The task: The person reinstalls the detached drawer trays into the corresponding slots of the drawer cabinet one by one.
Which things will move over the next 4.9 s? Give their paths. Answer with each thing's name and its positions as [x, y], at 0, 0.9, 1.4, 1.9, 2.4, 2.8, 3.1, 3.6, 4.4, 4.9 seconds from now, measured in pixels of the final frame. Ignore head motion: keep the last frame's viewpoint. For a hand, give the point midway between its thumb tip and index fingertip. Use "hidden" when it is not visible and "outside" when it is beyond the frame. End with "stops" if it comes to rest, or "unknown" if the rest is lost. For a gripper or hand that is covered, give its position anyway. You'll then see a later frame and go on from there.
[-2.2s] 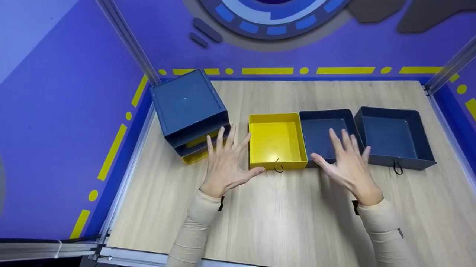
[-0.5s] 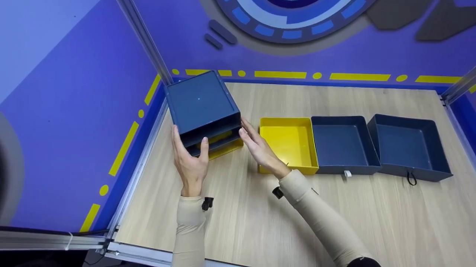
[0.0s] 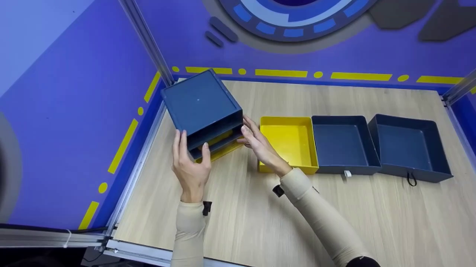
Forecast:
yellow drawer tray: [289, 143] [290, 143] [289, 145] [285, 156] [270, 163] [259, 166] [255, 168] [253, 169] [245, 169] [236, 162]
right hand: [246, 124] [283, 166] [286, 174] [290, 185] [283, 193] [277, 194] [274, 194] [271, 196] [260, 191] [249, 178]

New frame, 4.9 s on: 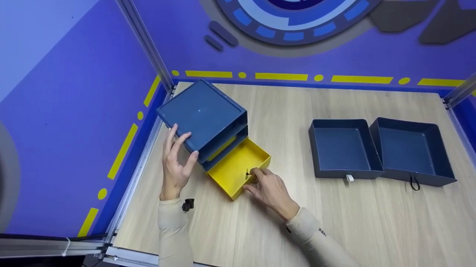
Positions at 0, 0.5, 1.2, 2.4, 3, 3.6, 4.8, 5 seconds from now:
yellow drawer tray: [237, 168] [235, 166] [231, 164] [228, 158] stops
right hand: [250, 183] [252, 181] [241, 178] [243, 166] [260, 163] [272, 166] [298, 169] [304, 168]

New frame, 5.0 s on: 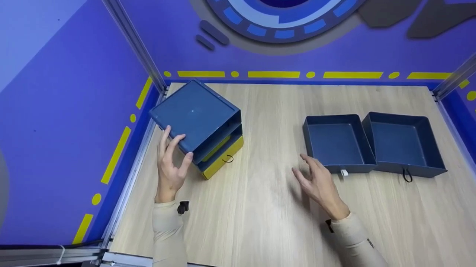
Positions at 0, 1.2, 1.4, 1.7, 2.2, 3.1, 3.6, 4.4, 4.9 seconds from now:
blue drawer tray with white tab: [338, 144] [338, 144] [337, 144] [334, 144] [326, 147] [273, 161] [253, 170] [244, 169] [243, 169]
right hand: [299, 165] [337, 170] [336, 172] [337, 173] [331, 174] [289, 192] [273, 201] [264, 200] [262, 199]

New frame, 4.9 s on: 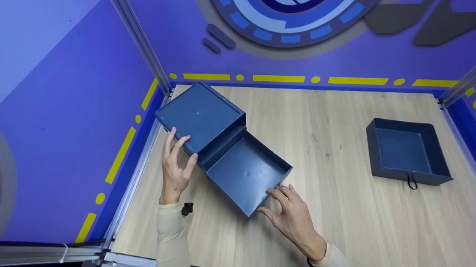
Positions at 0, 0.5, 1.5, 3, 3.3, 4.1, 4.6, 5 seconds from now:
blue drawer tray with white tab: [247, 172] [240, 165] [236, 162] [224, 151] stops
right hand: [265, 203] [256, 191] [255, 186] [228, 165] [228, 165] [231, 163] [257, 157] [283, 152]

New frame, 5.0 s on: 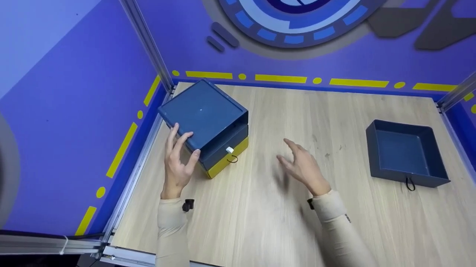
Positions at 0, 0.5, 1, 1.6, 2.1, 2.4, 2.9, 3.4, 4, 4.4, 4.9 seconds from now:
blue drawer tray with black loop: [406, 153] [406, 153] [406, 153] [406, 153] [407, 153] [406, 154] [408, 155] [409, 156] [398, 145] [365, 141] [324, 140]
right hand: [284, 151] [318, 154] [354, 161] [390, 171] [400, 176] [399, 178] [401, 179] [402, 178] [396, 174] [367, 173] [331, 177]

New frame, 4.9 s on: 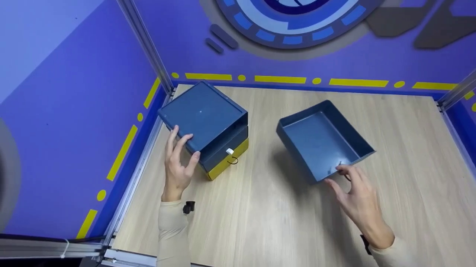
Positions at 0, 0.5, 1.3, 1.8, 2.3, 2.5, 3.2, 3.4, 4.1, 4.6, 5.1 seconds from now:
blue drawer tray with black loop: [324, 141] [286, 152] [251, 164] [248, 160] [243, 154] [240, 152] [240, 151] [237, 150] [228, 143] [224, 139] [224, 139]
right hand: [331, 178] [305, 189] [276, 200] [270, 195] [257, 185] [252, 182] [257, 182] [254, 178] [235, 162] [228, 155] [228, 155]

